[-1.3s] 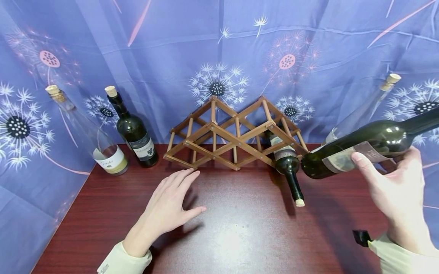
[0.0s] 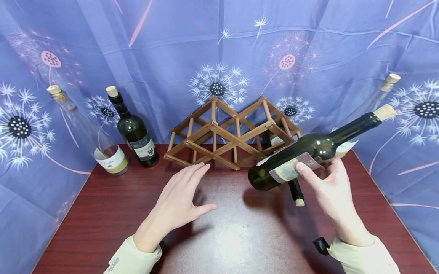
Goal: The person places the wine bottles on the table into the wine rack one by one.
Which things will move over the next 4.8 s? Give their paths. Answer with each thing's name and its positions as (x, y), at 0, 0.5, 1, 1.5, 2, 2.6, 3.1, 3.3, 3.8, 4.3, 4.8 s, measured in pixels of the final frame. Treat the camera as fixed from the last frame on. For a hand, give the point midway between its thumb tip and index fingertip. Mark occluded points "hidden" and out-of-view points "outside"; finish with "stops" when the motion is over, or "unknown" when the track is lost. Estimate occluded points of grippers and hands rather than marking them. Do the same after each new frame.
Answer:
dark green wine bottle with pale picture label: (306, 156) (286, 161) (268, 170) (256, 175) (250, 178) (248, 180) (244, 180) (242, 179) (240, 179) (239, 182) (241, 187)
left hand: (215, 186) (220, 185) (227, 186) (235, 188) (235, 188) (233, 187) (230, 187) (228, 186) (224, 186) (223, 188) (222, 193)
right hand: (306, 157) (289, 162) (273, 168) (260, 172) (254, 176) (250, 179) (250, 182) (254, 183) (268, 183) (277, 176) (270, 179)

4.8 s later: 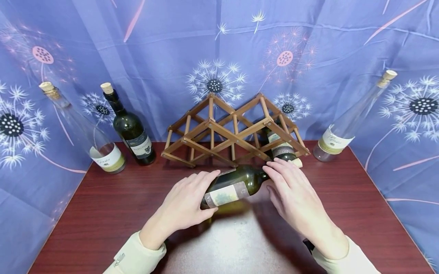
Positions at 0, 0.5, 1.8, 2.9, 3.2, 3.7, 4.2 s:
dark green wine bottle with pale picture label: (239, 185) (238, 192) (239, 196) (249, 192) (254, 190) (263, 186) (274, 182)
left hand: (221, 191) (220, 197) (219, 198) (214, 189) (212, 187) (208, 186) (204, 187)
right hand: (268, 176) (264, 185) (267, 192) (281, 192) (286, 191) (296, 191) (304, 191)

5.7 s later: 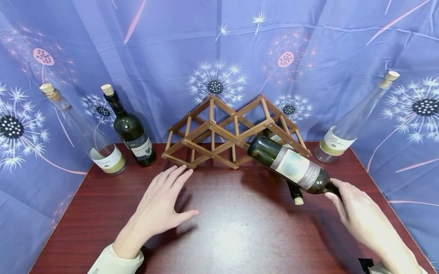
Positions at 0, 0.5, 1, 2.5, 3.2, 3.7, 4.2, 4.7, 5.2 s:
dark green wine bottle with pale picture label: (298, 168) (300, 167) (296, 165) (275, 158) (270, 154) (268, 150) (265, 144) (264, 141) (264, 141)
right hand: (328, 189) (329, 188) (325, 190) (292, 194) (281, 183) (277, 176) (274, 168) (273, 161) (272, 159)

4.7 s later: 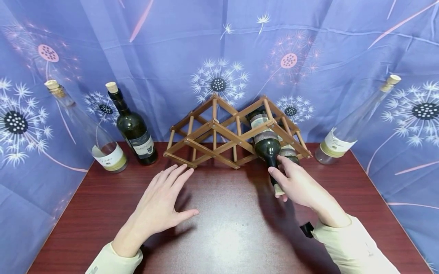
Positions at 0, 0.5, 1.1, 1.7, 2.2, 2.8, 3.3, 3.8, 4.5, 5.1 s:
right hand: (275, 161) (274, 160) (274, 159) (274, 159) (279, 159) (296, 154) (310, 151) (326, 149) (352, 144) (350, 140)

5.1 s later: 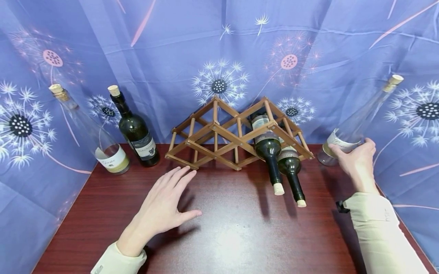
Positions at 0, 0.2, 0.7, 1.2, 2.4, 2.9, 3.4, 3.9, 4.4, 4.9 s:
clear glass wine bottle with white label: (354, 128) (354, 127) (354, 127) (353, 128) (355, 145) (353, 158) (351, 174) (346, 191) (341, 203) (330, 212)
right hand: (353, 141) (351, 141) (345, 142) (344, 143) (354, 160) (357, 170) (359, 185) (355, 201) (353, 212) (345, 222)

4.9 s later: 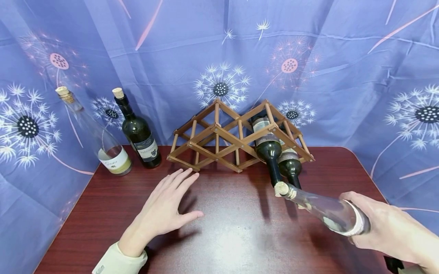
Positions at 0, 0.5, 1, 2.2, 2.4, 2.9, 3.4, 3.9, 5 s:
clear glass wine bottle with white label: (330, 212) (320, 219) (303, 224) (258, 225) (250, 223) (236, 220) (229, 218) (224, 217) (216, 208)
left hand: (203, 193) (201, 190) (200, 188) (205, 193) (207, 198) (211, 210) (212, 214) (212, 216) (208, 212)
right hand: (345, 224) (339, 231) (326, 236) (285, 230) (278, 227) (265, 221) (256, 218) (250, 215) (249, 203)

